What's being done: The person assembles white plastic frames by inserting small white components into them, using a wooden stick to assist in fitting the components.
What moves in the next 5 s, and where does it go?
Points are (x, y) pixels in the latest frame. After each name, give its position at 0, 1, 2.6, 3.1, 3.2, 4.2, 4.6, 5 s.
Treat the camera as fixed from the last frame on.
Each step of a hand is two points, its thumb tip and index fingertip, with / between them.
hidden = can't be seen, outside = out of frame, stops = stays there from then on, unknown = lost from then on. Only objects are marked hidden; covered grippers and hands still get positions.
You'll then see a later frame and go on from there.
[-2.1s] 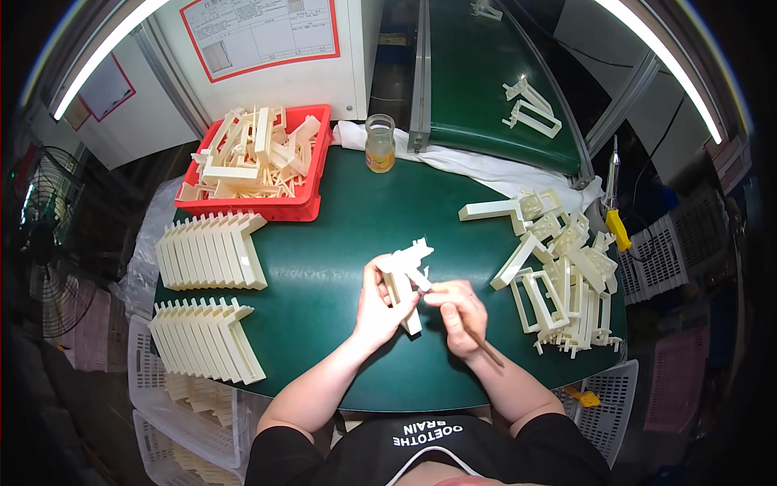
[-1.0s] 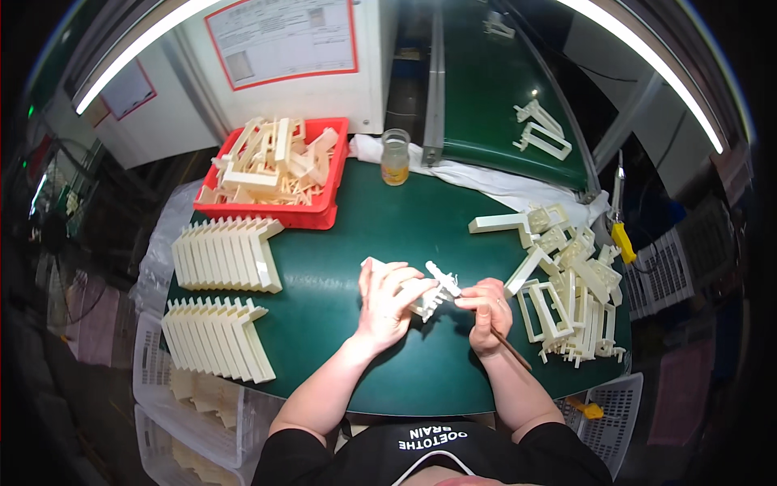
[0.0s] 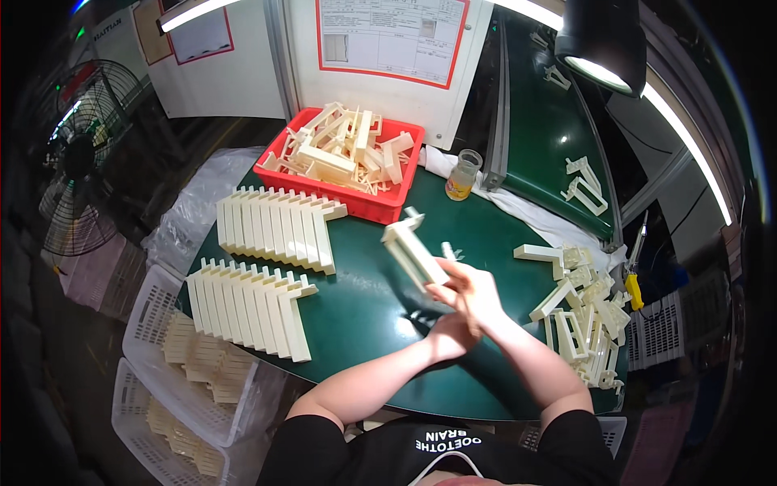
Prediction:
wooden stick with white wrapped tip: (463, 292) (588, 210) (534, 361) (502, 370) (502, 369) (516, 339) stops
white plastic frame: (413, 252) (340, 234) stops
white plastic frame: hidden hidden (388, 300) (317, 303) (317, 304) (313, 319) stops
white plastic frame: (586, 196) (593, 212) (519, 380) (491, 389) (491, 387) (466, 309) (468, 315) (465, 318)
left hand: (484, 331)/(482, 324) (493, 340)/(497, 329) (384, 345)/(380, 342) (334, 350)/(331, 344) (332, 351)/(330, 344) (477, 324)/(464, 293) (478, 332)/(467, 302) (475, 333)/(461, 304)
right hand: (443, 290)/(446, 263) (580, 221)/(588, 197) (513, 372)/(513, 356) (485, 380)/(480, 370) (484, 379)/(480, 369) (513, 329)/(505, 322) (515, 327)/(504, 326) (514, 323)/(502, 326)

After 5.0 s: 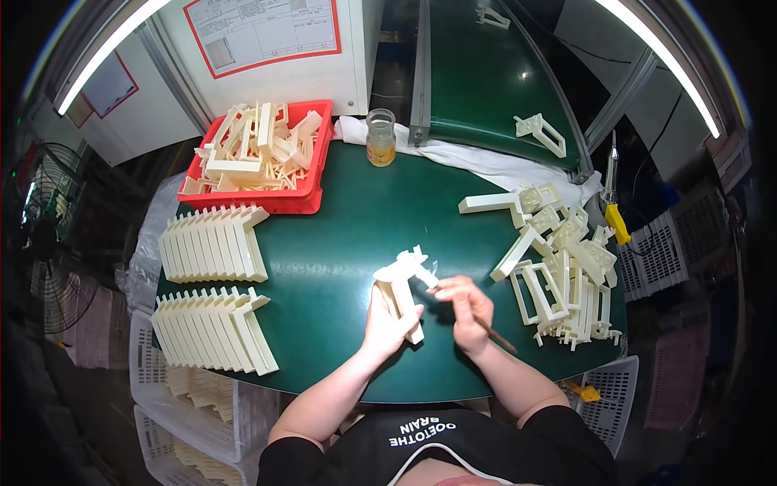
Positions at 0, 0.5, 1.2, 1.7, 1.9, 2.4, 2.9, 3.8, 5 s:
wooden stick with white wrapped tip: (467, 312) (452, 286) (480, 307) (485, 310) (477, 305) (481, 307) (484, 305) (464, 332) (474, 299)
white plastic frame: (402, 295) (392, 297) (395, 298) (393, 291) (389, 293) (391, 297) (397, 291) (406, 290) (379, 269)
left hand: (420, 308)/(398, 278) (400, 305)/(404, 290) (400, 306)/(404, 292) (387, 298)/(392, 277) (381, 299)/(392, 280) (389, 302)/(406, 287) (395, 292)/(384, 274) (380, 279)/(411, 300) (359, 274)/(376, 254)
right hand: (454, 294)/(441, 300) (445, 289)/(444, 285) (474, 288)/(458, 299) (499, 295)/(472, 313) (487, 286)/(463, 307) (481, 291)/(465, 305) (474, 285)/(462, 314) (433, 320)/(430, 336) (481, 290)/(462, 295)

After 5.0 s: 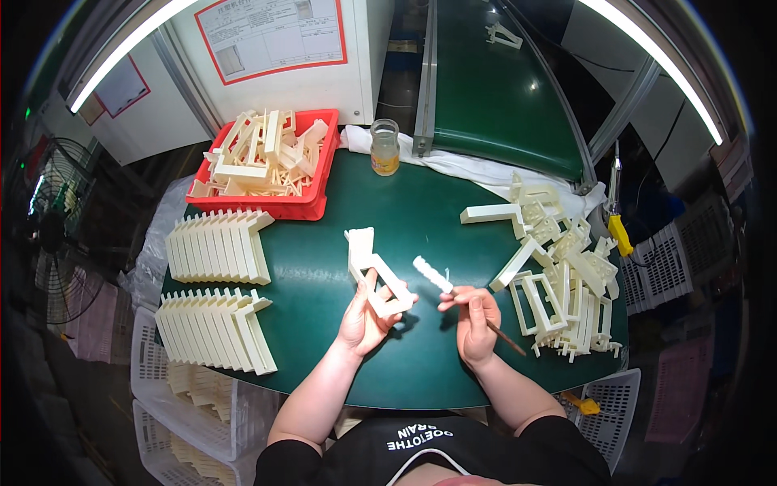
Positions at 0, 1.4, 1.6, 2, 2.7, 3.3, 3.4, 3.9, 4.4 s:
wooden stick with white wrapped tip: (470, 307) (292, 268) (308, 263) (483, 204) (448, 317) (467, 297) (468, 298) (466, 320) (455, 339)
white plastic frame: (378, 276) (261, 249) stops
white plastic frame: (492, 214) (492, 214) (492, 214) (487, 213) (387, 289) (386, 289) (388, 290) (408, 308) (401, 303)
left hand: (358, 279)/(376, 261) (440, 324)/(439, 305) (441, 330)/(440, 314) (438, 333)/(441, 322) (392, 295)/(394, 276) (366, 279)/(398, 268) (367, 280)/(400, 270) (392, 292)/(421, 296) (381, 285)/(414, 296)
right hand: (477, 299)/(458, 303) (278, 280)/(276, 248) (293, 280)/(290, 252) (482, 220)/(482, 209) (419, 329)/(413, 312) (468, 290)/(451, 274) (461, 293)/(456, 277) (445, 306)/(438, 310) (424, 330)/(421, 341)

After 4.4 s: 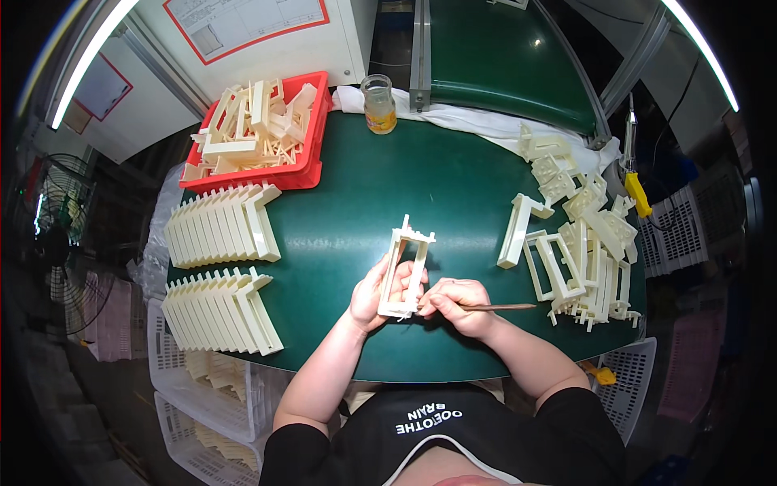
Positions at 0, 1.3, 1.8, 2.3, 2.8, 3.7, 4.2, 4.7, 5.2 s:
wooden stick with white wrapped tip: (465, 309) (471, 285) (460, 306) (455, 266) (507, 248) (415, 300) (291, 360) (314, 248) (317, 262)
white plastic frame: (251, 222) (251, 222) (251, 222) (251, 222) (251, 222) (251, 222) (251, 222) (251, 222) (276, 232)
white plastic frame: (260, 313) (260, 313) (260, 313) (260, 313) (260, 313) (260, 313) (262, 335) (261, 341) (261, 341)
white plastic frame: (265, 222) (265, 222) (265, 222) (265, 222) (265, 222) (265, 222) (265, 222) (265, 222) (287, 230)
white plastic frame: (404, 272) (399, 262) (402, 272) (397, 282) (384, 279) (185, 306) (168, 324) hidden hidden
row of nested white plastic frames: (210, 311) (210, 311) (210, 311) (210, 311) (210, 311) (235, 292) (217, 321) (213, 329) (213, 329)
row of nested white plastic frames: (212, 226) (212, 226) (212, 226) (212, 226) (212, 226) (212, 226) (212, 226) (219, 229) (233, 231)
left hand: (384, 252)/(420, 262) (419, 271)/(391, 237) (422, 282)/(394, 256) (405, 277)/(410, 256) (407, 265)/(389, 235) (173, 306)/(174, 299) (173, 315)/(173, 307) (169, 241)/(163, 237) (196, 237)/(192, 224)
right hand: (432, 299)/(428, 311) (482, 283)/(460, 283) (447, 294)/(435, 295) (446, 264)/(447, 265) (504, 230)/(492, 238) (396, 305)/(390, 305) (285, 379)/(267, 334) (286, 253)/(291, 223) (301, 270)/(298, 235)

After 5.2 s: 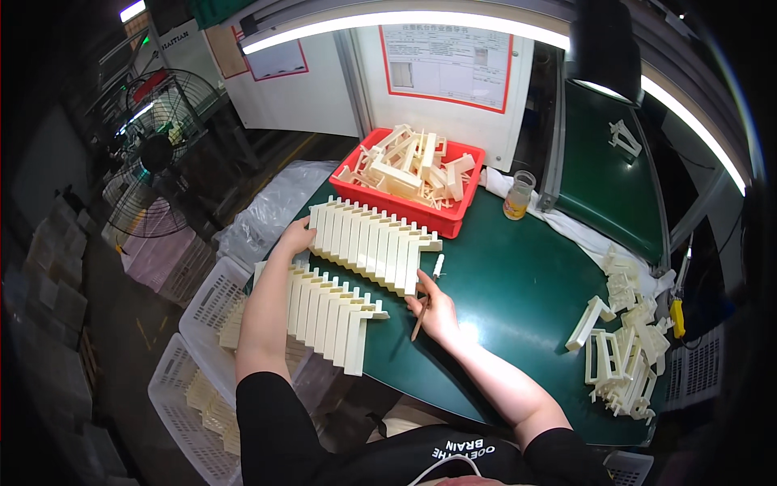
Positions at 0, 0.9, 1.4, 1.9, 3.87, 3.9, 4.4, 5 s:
wooden stick with white wrapped tip: (427, 299) (581, 336) (526, 353) (568, 339) (564, 348) (562, 350) (547, 366) (548, 364)
white plastic frame: (402, 261) (424, 266) stops
white plastic frame: (414, 264) (436, 271) stops
white plastic frame: (586, 323) (586, 312) (514, 308) (511, 322) stops
row of nested white plastic frames: (361, 243) (379, 246) stops
left hand: (314, 232)/(313, 219) (532, 372)/(544, 353) (496, 296)/(516, 299) (495, 303)/(522, 309) (498, 307)/(518, 318) (500, 310)/(519, 323) (491, 306)/(515, 326) (501, 309)/(498, 286)
right hand: (411, 300)/(421, 271) (568, 342)/(579, 327) (503, 364)/(505, 349) (577, 338)/(561, 318) (565, 333)/(551, 338) (559, 335)/(547, 339) (540, 351)/(527, 361) (532, 343)/(528, 352)

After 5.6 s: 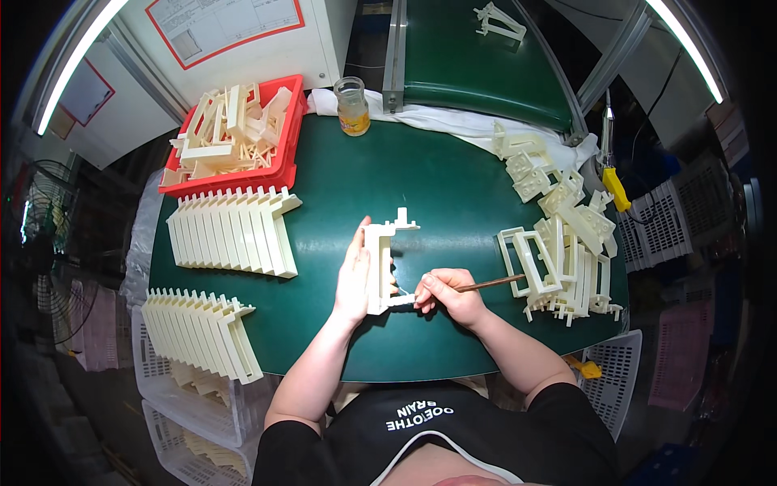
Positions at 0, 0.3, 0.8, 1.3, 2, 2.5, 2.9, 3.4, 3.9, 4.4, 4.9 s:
wooden stick with white wrapped tip: (455, 289) (458, 282) (431, 309) (469, 264) (461, 281) (456, 282) (454, 282) (511, 135) (469, 241) (467, 251) (458, 277)
white plastic frame: (381, 264) (378, 257) (395, 269) (386, 281) (141, 197) (184, 232) (167, 235) stops
white plastic frame: (517, 146) (517, 146) (517, 146) (517, 146) (517, 146) (517, 146) (517, 146) (519, 154) (387, 254) stops
left hand: (363, 247)/(365, 222) (372, 248)/(348, 217) (410, 282)/(388, 256) (392, 286)/(388, 249) (136, 193)/(129, 190) (185, 230)/(164, 223) (392, 277)/(394, 238) (389, 247)/(397, 241) (404, 263)/(377, 221) (356, 237)/(389, 226) (361, 239)/(395, 231)
right hand: (426, 278)/(424, 299) (451, 265)/(437, 282) (418, 303)/(416, 298) (455, 246)/(449, 248) (442, 261)/(435, 277) (434, 268)/(430, 283) (422, 264)/(423, 260) (500, 139)/(508, 138) (468, 210)/(431, 226) (458, 229)/(447, 231) (460, 257)/(438, 271)

